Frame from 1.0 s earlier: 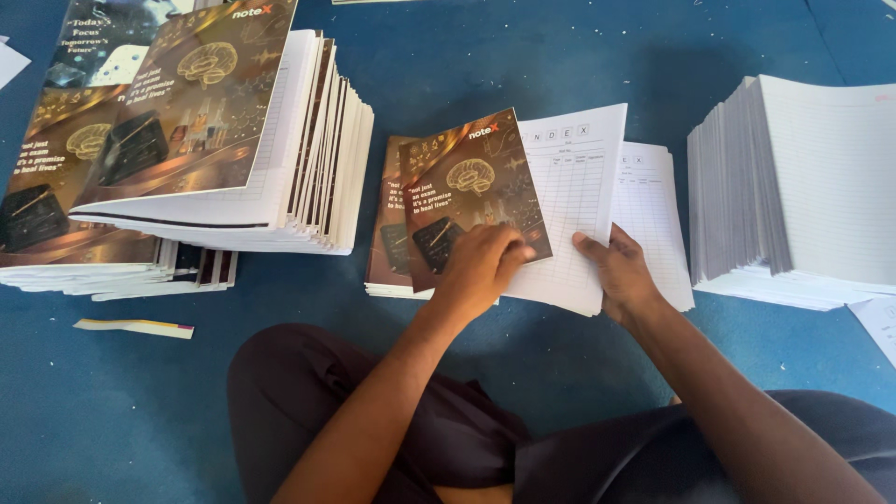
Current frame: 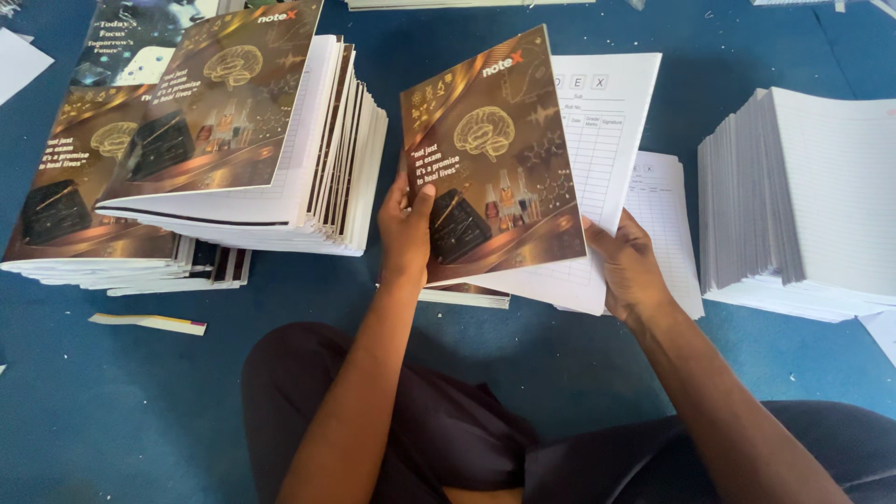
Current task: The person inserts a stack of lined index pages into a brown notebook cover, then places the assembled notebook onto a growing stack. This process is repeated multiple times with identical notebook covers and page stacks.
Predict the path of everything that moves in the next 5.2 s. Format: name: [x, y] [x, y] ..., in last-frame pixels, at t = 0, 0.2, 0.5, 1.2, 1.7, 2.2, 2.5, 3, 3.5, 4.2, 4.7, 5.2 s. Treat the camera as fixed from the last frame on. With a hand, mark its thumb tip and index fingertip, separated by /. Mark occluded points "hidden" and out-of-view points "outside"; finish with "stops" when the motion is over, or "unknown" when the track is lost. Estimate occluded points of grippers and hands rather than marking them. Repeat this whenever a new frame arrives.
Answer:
brown noteX notebook cover: [493, 160] [509, 172] [529, 180] [546, 187] [550, 184] [548, 184] [549, 189] [535, 190] [524, 193] [248, 48] [188, 85] [223, 109]
bundle of white lined pages with index page: [588, 175] [604, 175] [622, 182] hidden hidden hidden hidden hidden hidden hidden hidden hidden
left hand: [434, 185]/[422, 160] [443, 187]/[429, 160] [459, 192]/[445, 159] [470, 200]/[457, 162] [474, 199]/[462, 168] [478, 201]/[468, 175] [480, 204]/[480, 196] [471, 200]/[471, 187] [452, 189]/[464, 184] [441, 203]/[459, 208] [437, 210]/[456, 207] [456, 205]/[469, 211]
right hand: [583, 224]/[578, 201] [586, 226]/[579, 204] [589, 231]/[583, 209] [585, 243]/[585, 224] [586, 253]/[586, 233] [583, 257]/[585, 237] [589, 261]/[589, 230] [603, 222]/[589, 208] [583, 233]/[574, 212] [344, 62]/[337, 48] [246, 100]/[248, 91] [278, 135]/[282, 129]

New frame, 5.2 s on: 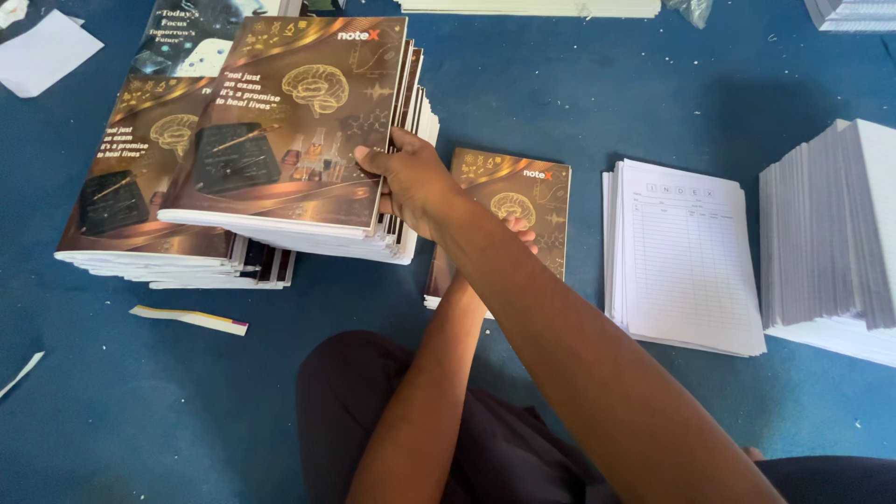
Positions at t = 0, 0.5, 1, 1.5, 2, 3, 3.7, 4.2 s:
white index sheet: [686, 255] [686, 255] [686, 255] [686, 255] [686, 255] [686, 255] [694, 254] [709, 247]
left hand: [510, 225]/[522, 232] [509, 220]/[521, 225] [511, 220]/[522, 225] [508, 221]/[521, 226] [548, 246]/[558, 249] [615, 353]/[639, 323] [605, 358]/[639, 323] [618, 333]/[634, 312]
right hand: [356, 150]/[357, 143] [350, 148]/[369, 143] [361, 158]/[391, 156] [430, 130]/[438, 157] [628, 244]/[640, 234] [679, 333]/[766, 326] [730, 289]/[774, 293] [699, 292]/[707, 288]

